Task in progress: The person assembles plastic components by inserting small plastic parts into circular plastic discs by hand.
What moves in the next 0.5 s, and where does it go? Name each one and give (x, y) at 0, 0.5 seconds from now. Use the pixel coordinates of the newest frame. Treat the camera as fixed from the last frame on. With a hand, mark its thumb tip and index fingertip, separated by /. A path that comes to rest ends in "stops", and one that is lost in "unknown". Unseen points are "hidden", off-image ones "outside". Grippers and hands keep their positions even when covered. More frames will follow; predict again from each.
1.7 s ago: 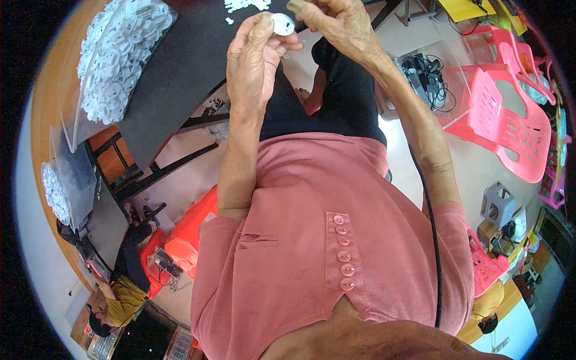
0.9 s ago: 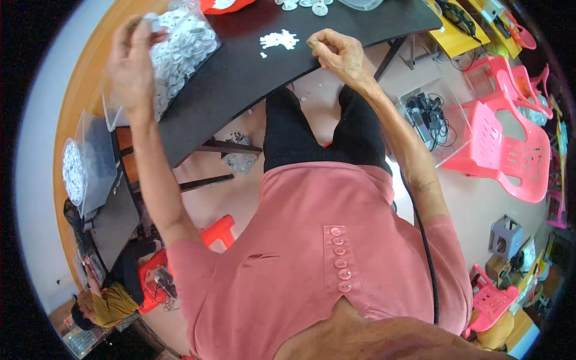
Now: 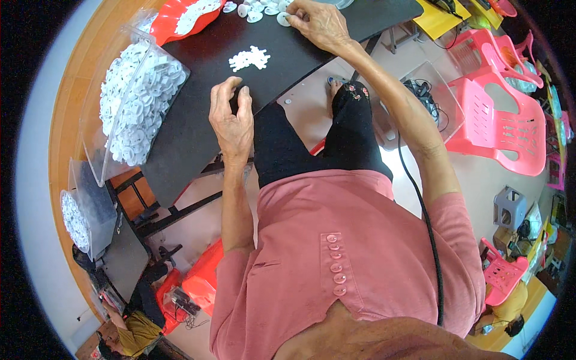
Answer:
white plastic disc: (284, 19) (274, 57)
left hand: (244, 91)/(240, 82) (254, 67)/(257, 57)
right hand: (290, 15)/(295, 12) (282, 52)/(283, 54)

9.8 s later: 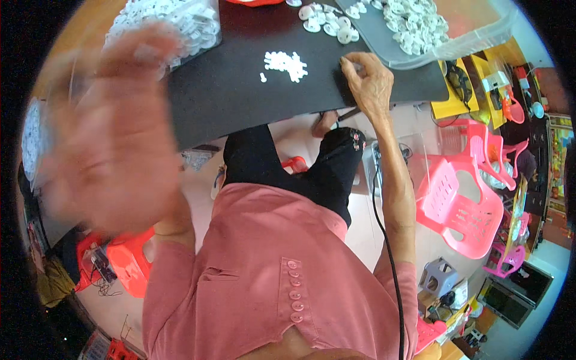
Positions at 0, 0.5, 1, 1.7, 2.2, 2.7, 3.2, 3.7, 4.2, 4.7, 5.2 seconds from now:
white plastic disc: hidden (349, 66) (336, 64) (297, 70) (286, 78) (259, 132) (250, 122) (260, 117) (276, 95) stops
small white plastic pin: (263, 77) (263, 77) (263, 77) (263, 77) (263, 77) (263, 77) (271, 98) (287, 113) (282, 92) stops
left hand: (30, 170)/(75, 46) (277, 98)/(292, 94) (298, 83)/(309, 78) (292, 78)/(291, 59) (277, 87)/(277, 72) (251, 136)/(253, 123) (239, 127)/(242, 111) (247, 121)/(252, 107) (258, 97)/(269, 85) (262, 97)/(274, 83) (264, 96)/(274, 81)
right hand: (345, 62)/(349, 60) (347, 69)/(353, 60) (335, 72)/(340, 66) (302, 73)/(304, 61) (290, 80)/(291, 69) (275, 83)/(271, 73) (282, 127)/(279, 103) (294, 124)/(292, 115) (285, 94)/(289, 88) stops

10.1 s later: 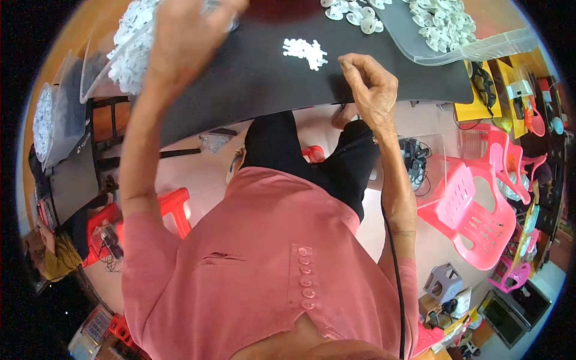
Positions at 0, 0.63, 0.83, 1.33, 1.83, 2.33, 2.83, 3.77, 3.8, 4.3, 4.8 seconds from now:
white plastic disc: (368, 25) (368, 25) (368, 25) (368, 25) (368, 25) (364, 27) (320, 67) (317, 73) (316, 73) (310, 73) (310, 74)
small white plastic pin: hidden hidden hidden hidden hidden (337, 42) (337, 42) (337, 42) (337, 42) (335, 43) (343, 68)
left hand: outside (295, 82)/(296, 74) (296, 83)/(297, 74) (297, 82)/(297, 73) (295, 84)/(296, 74) (298, 84)/(299, 75) (310, 67)/(317, 54) (309, 75)/(309, 55) (309, 77)/(308, 56) (301, 75)/(303, 60) (301, 76)/(303, 59)
right hand: (344, 65)/(342, 62) (340, 46)/(331, 38) (331, 56)/(318, 48) (339, 53)/(329, 44) (333, 50)/(327, 42) (363, 24)/(366, 16) (327, 62)/(326, 54) (332, 71)/(325, 72) (330, 71)/(324, 72) (343, 55)/(342, 45) (346, 97)/(350, 67)

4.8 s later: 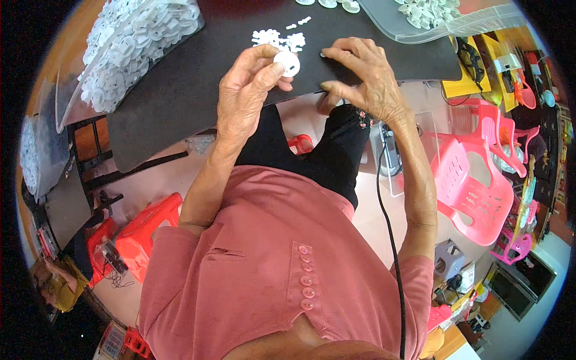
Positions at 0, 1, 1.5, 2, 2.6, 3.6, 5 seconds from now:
small white plastic pin: (322, 55) (322, 76) (318, 89) (308, 62) (298, 58) (300, 61) (302, 64)
right hand: (328, 85)/(331, 53) (324, 98)/(328, 75) (326, 99)/(324, 88) (315, 68)/(315, 63) (307, 63)/(305, 62) (308, 65)/(306, 64) (312, 65)/(310, 67)

